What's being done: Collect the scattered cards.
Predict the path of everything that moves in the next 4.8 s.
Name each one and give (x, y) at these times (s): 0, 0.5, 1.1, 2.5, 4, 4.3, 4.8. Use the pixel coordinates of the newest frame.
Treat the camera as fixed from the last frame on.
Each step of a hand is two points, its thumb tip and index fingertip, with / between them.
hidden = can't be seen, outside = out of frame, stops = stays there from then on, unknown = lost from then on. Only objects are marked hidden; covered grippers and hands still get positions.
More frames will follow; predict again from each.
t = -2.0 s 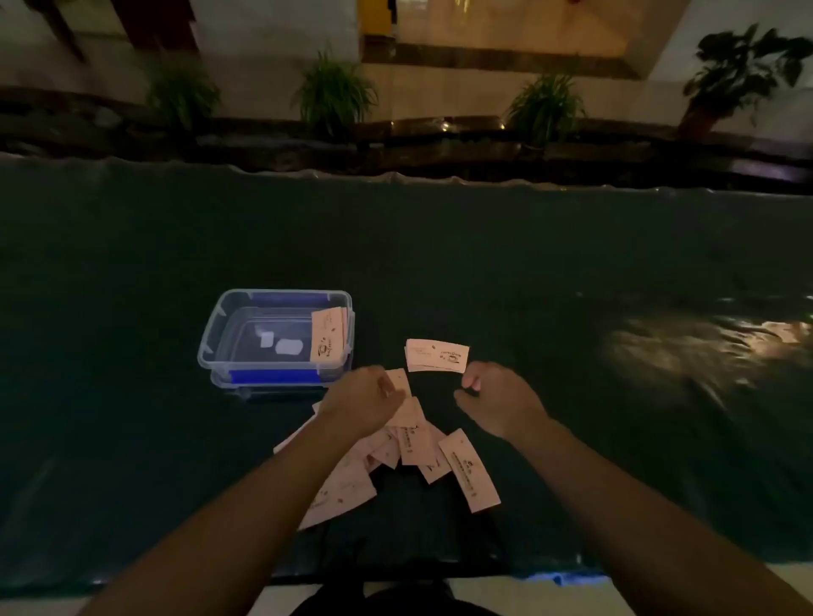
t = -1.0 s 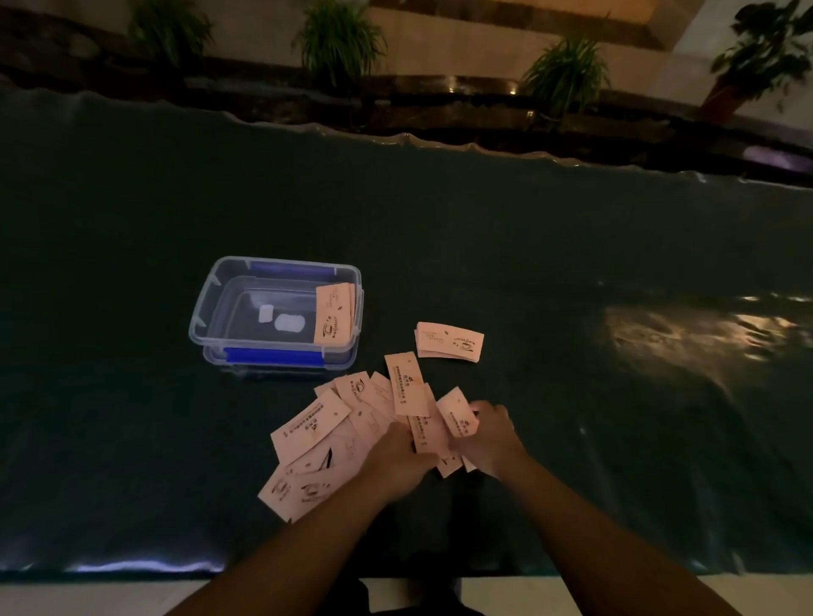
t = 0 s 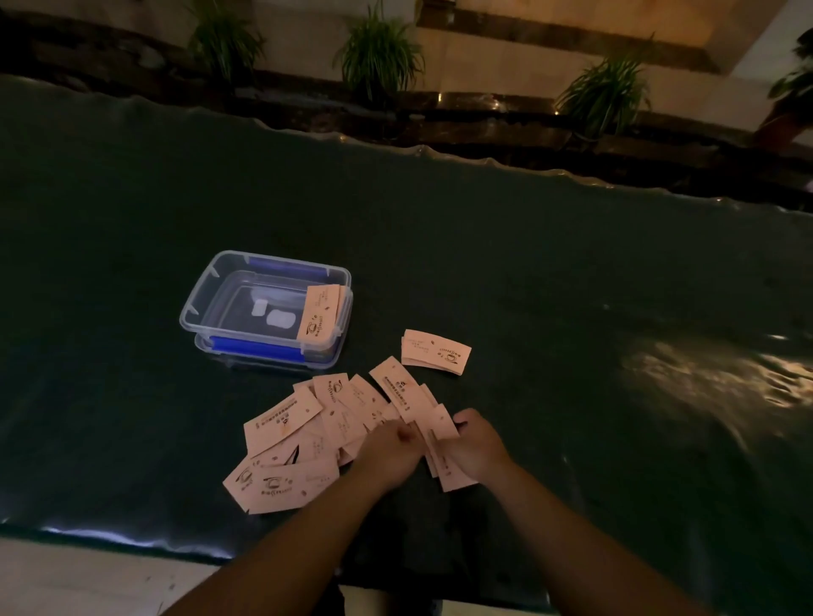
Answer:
bunch of pink cards: (429, 425) (430, 426) (430, 426) (380, 405) (316, 416) (318, 410) (349, 446)
left hand: (424, 438)/(423, 435) (406, 397)/(397, 365) (390, 411)/(395, 412) (340, 429)/(322, 412) (285, 418)/(297, 415) (285, 431)/(293, 418) (301, 474)/(294, 446)
right hand: (437, 446)/(451, 428) (430, 458)/(456, 421) (433, 419)/(452, 398) (380, 412)/(392, 391) (316, 411)/(323, 394) (325, 407)/(325, 384) (356, 446)/(354, 418)

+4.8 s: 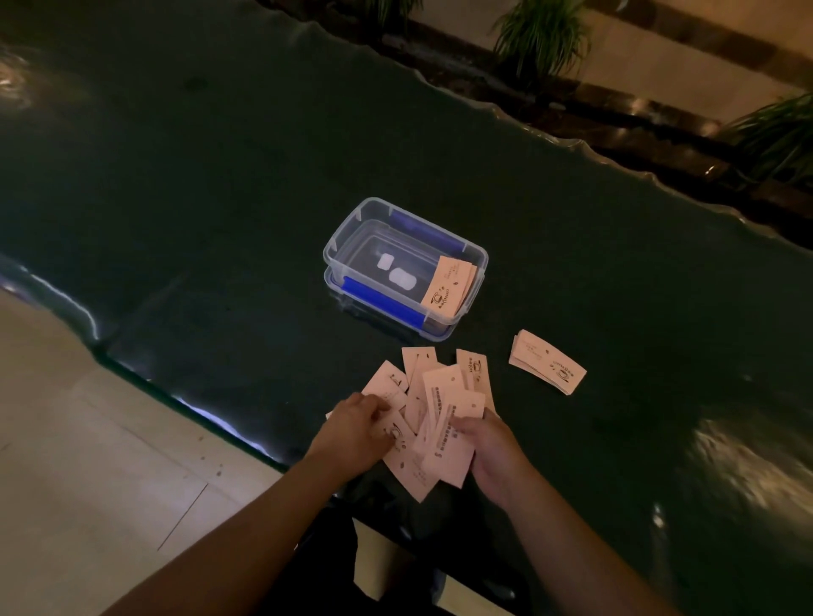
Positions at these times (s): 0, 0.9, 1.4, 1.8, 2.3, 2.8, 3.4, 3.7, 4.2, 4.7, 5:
bunch of pink cards: (450, 425) (440, 410) (414, 422) (387, 416) (406, 402) (510, 425) (495, 433) (479, 444) (469, 455) (452, 447) (442, 439)
left hand: (394, 433)/(390, 404) (394, 430)/(388, 416) (378, 428)/(361, 414) (356, 408)/(358, 401) (387, 413)/(406, 404) (449, 421)/(407, 379) (427, 416)/(414, 378) (445, 453)/(422, 411) (438, 456)/(430, 443) (430, 451)/(421, 429) (431, 445)/(421, 428)
right hand: (452, 427)/(454, 399) (440, 401)/(468, 378) (415, 422)/(422, 396) (388, 414)/(394, 390) (411, 398)/(423, 378) (510, 421)/(515, 406) (495, 428)/(502, 412) (481, 443)/(488, 425) (469, 458)/(471, 447) (457, 453)/(459, 434) (438, 441)/(450, 426)

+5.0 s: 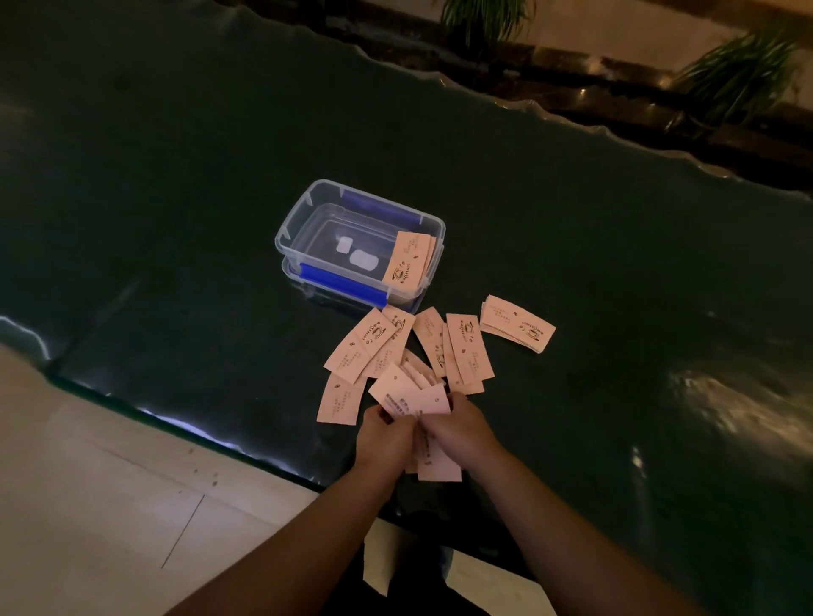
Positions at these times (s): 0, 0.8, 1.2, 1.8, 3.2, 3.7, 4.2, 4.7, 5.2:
bunch of pink cards: (419, 413) (481, 477) (491, 467) (445, 437) (411, 428) (344, 392) (347, 364) (352, 366) (375, 365)
left hand: (409, 420)/(398, 405) (428, 400)/(425, 386) (415, 396)/(416, 355) (406, 413)/(412, 385) (354, 379)/(353, 369) (339, 413)/(350, 379) (355, 359)/(330, 355) (368, 363)/(348, 357) (385, 358)/(375, 357)
right hand: (414, 416)/(426, 400) (478, 474)/(478, 442) (495, 465)/(497, 437) (450, 436)/(448, 410) (403, 421)/(399, 393) (344, 378)/(345, 345) (370, 363)/(364, 360) (367, 371)/(359, 359) (405, 376)/(420, 355)

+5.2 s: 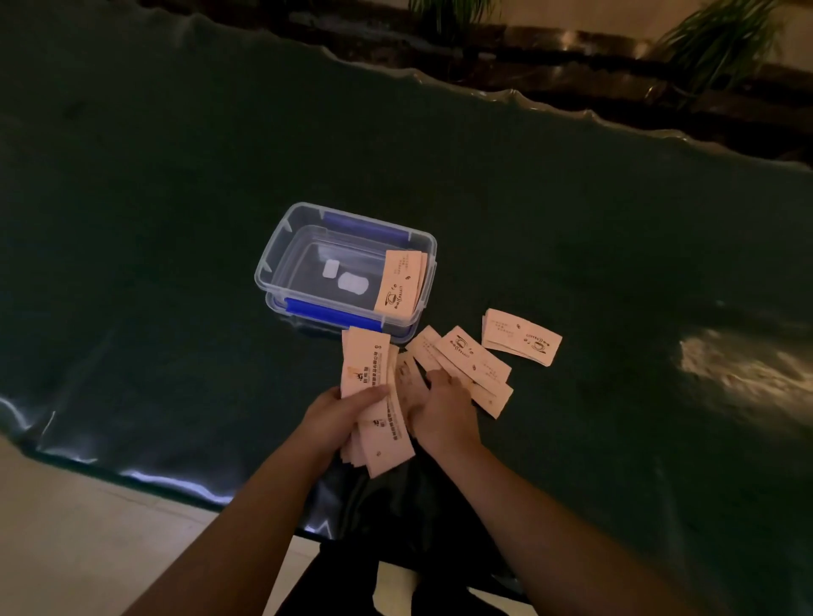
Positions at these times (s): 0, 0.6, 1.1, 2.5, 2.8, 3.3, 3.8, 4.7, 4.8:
bunch of pink cards: (375, 401) (365, 404) (382, 407) (381, 400) (371, 406) (377, 402) (370, 410) (383, 419) (398, 424)
left hand: (385, 394)/(375, 391) (382, 391)/(365, 388) (397, 397)/(374, 388) (392, 390)/(384, 381) (380, 397)/(373, 389) (386, 390)/(381, 381) (378, 399)/(378, 388) (391, 404)/(399, 402) (407, 407)/(415, 415)
right hand: (408, 406)/(422, 380) (418, 393)/(413, 373) (464, 396)/(487, 364) (439, 356)/(486, 348) (439, 391)/(431, 324) (425, 379)/(434, 368) (428, 379)/(428, 377) (418, 365)/(405, 367) (439, 340)/(418, 363)

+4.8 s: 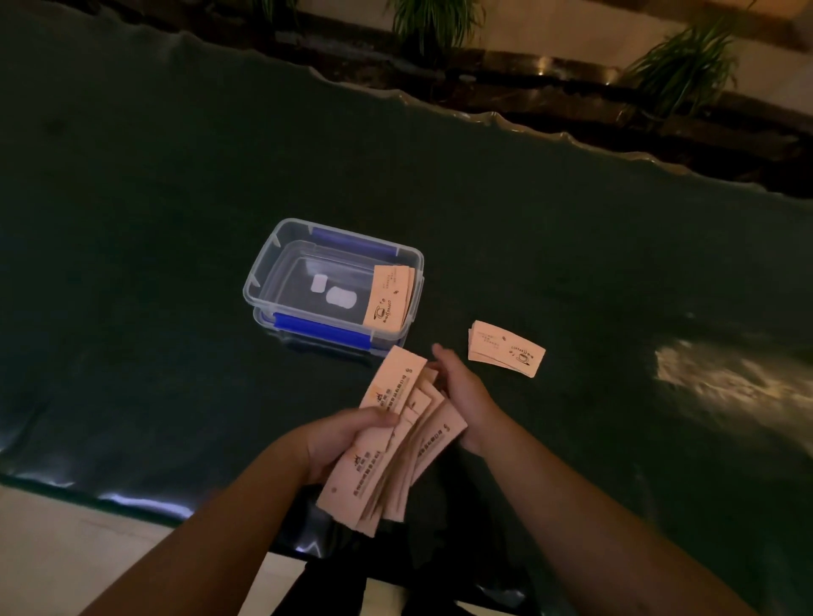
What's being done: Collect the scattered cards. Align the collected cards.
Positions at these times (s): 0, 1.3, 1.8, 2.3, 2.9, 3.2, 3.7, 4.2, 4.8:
bunch of pink cards: (387, 438) (504, 400) (526, 338) (516, 344) (514, 345) (513, 346) (510, 360) (503, 381) (518, 378)
left hand: (397, 421)/(404, 429) (521, 373)/(520, 383) (503, 284)/(517, 310) (512, 325)/(484, 310) (475, 365)/(492, 319) (481, 364)/(493, 318) (480, 379)/(484, 319) (523, 403)/(448, 340) (514, 374)/(463, 333)
right hand: (427, 354)/(406, 376) (540, 374)/(516, 382) (557, 324)/(562, 325) (543, 328)/(558, 332) (545, 331)/(551, 336) (533, 329)/(543, 335) (526, 349)/(524, 352) (521, 377)/(509, 375) (542, 403)/(549, 369)

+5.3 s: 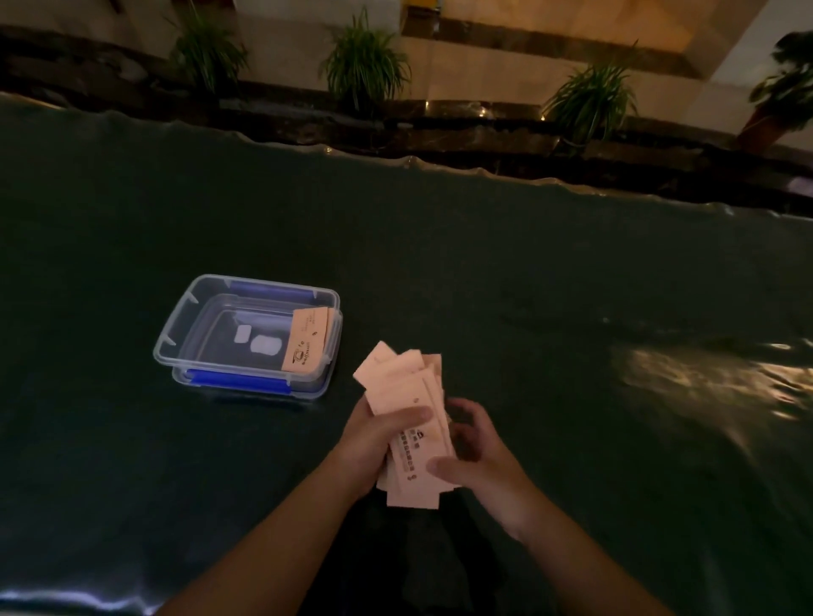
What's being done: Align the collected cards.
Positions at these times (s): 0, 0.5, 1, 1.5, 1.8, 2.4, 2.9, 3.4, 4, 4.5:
bunch of pink cards: (409, 425) (419, 389) (403, 406) (388, 409) (390, 407) (382, 407) (383, 406) (388, 401) (413, 408) (402, 432)
left hand: (428, 426)/(415, 388) (422, 435)/(436, 392) (417, 450)/(399, 363) (406, 458)/(375, 368) (406, 452)/(373, 362) (404, 456)/(370, 365) (397, 446)/(386, 382) (391, 437)/(402, 400) (390, 450)/(389, 381) (385, 469)/(374, 398)
right hand: (426, 472)/(436, 411) (401, 430)/(418, 368) (400, 457)/(415, 369) (379, 454)/(406, 367) (377, 452)/(409, 363) (380, 460)/(398, 370) (383, 454)/(387, 383) (390, 442)/(404, 403) (421, 459)/(447, 385) (413, 468)/(442, 393)

